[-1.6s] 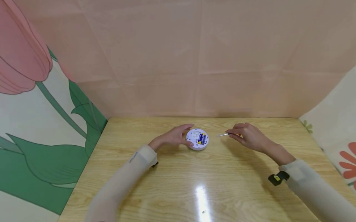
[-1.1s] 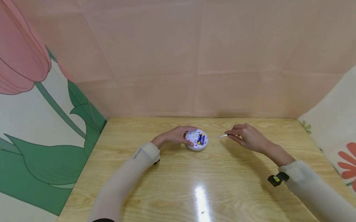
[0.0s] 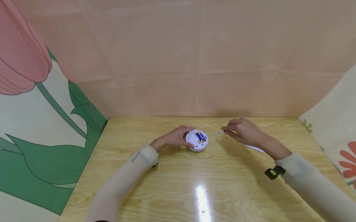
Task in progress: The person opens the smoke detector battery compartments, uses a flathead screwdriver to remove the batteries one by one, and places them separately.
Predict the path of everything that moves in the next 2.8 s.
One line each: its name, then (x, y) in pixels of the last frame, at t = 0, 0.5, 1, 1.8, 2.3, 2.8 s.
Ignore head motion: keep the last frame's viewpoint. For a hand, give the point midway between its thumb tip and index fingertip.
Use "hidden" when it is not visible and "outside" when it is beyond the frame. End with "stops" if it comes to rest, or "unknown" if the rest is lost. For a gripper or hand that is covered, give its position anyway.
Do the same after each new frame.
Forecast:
yellow-handled flathead screwdriver: (225, 131) (222, 131) (220, 132) (215, 132) (213, 132) (212, 132)
right hand: (231, 132) (228, 132) (225, 133) (222, 134) stops

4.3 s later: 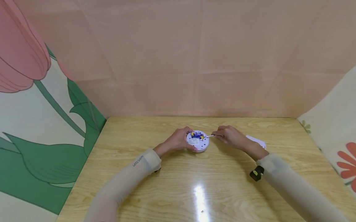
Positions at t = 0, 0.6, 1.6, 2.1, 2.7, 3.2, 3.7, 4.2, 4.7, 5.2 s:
yellow-handled flathead screwdriver: (216, 136) (218, 136) (219, 137) (218, 136) (223, 131) (224, 127) stops
right hand: (220, 136) (220, 137) (220, 138) (221, 137) (225, 131) (227, 128) (229, 126) stops

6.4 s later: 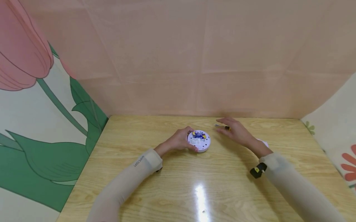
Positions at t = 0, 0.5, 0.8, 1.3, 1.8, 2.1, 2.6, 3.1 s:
right hand: (224, 126) (219, 129) (216, 130) (211, 134) (207, 138) stops

